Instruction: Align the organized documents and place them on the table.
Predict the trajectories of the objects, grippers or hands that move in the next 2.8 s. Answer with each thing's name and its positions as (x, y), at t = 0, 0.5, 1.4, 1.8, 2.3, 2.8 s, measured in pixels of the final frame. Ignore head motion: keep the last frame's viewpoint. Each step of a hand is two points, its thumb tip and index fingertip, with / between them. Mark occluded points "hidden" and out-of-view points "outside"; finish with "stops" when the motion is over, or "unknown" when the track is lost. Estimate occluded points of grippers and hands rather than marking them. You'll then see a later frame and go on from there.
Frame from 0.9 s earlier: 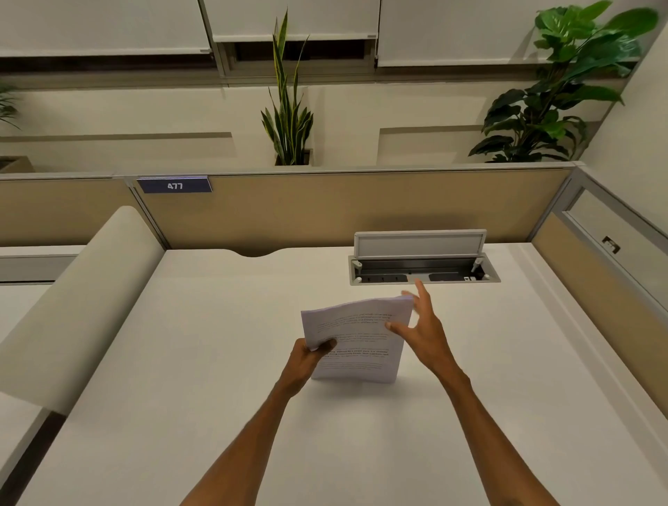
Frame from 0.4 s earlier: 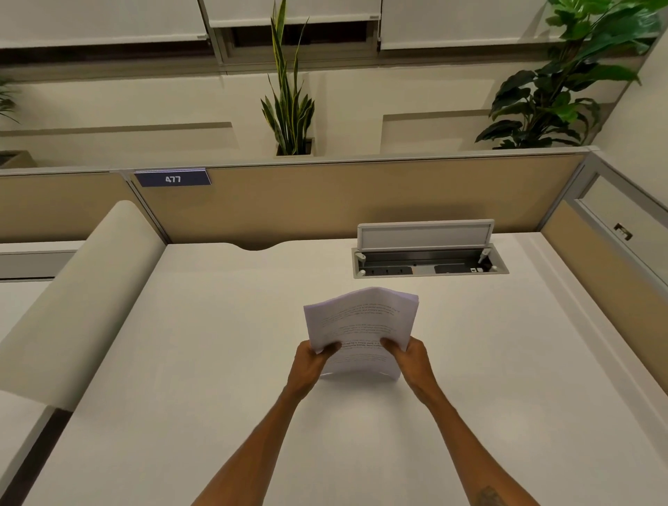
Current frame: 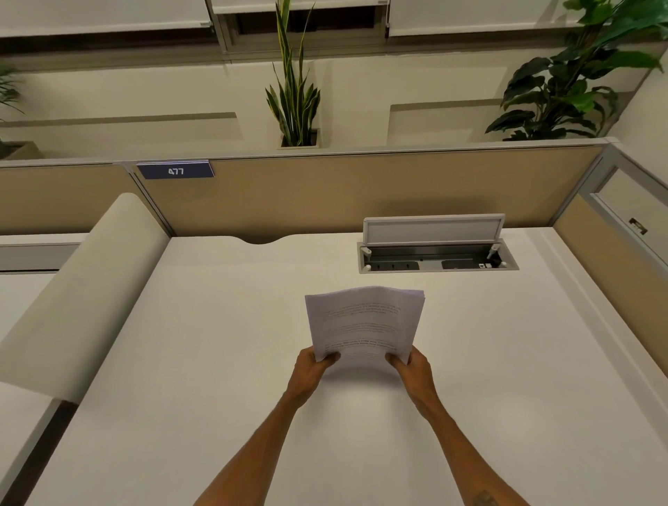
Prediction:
stack of printed white papers: (364, 328) (355, 351) (333, 316) (324, 280) (323, 271) (322, 268)
left hand: (338, 354)/(338, 342) (336, 371)/(333, 360) (293, 325)/(299, 335) (286, 281)/(288, 281) (290, 270)/(289, 268) (297, 263)/(294, 269)
right hand: (389, 355)/(390, 343) (382, 375)/(388, 362) (374, 328)/(369, 320) (360, 289)/(358, 285) (354, 280)/(353, 277) (348, 274)/(353, 274)

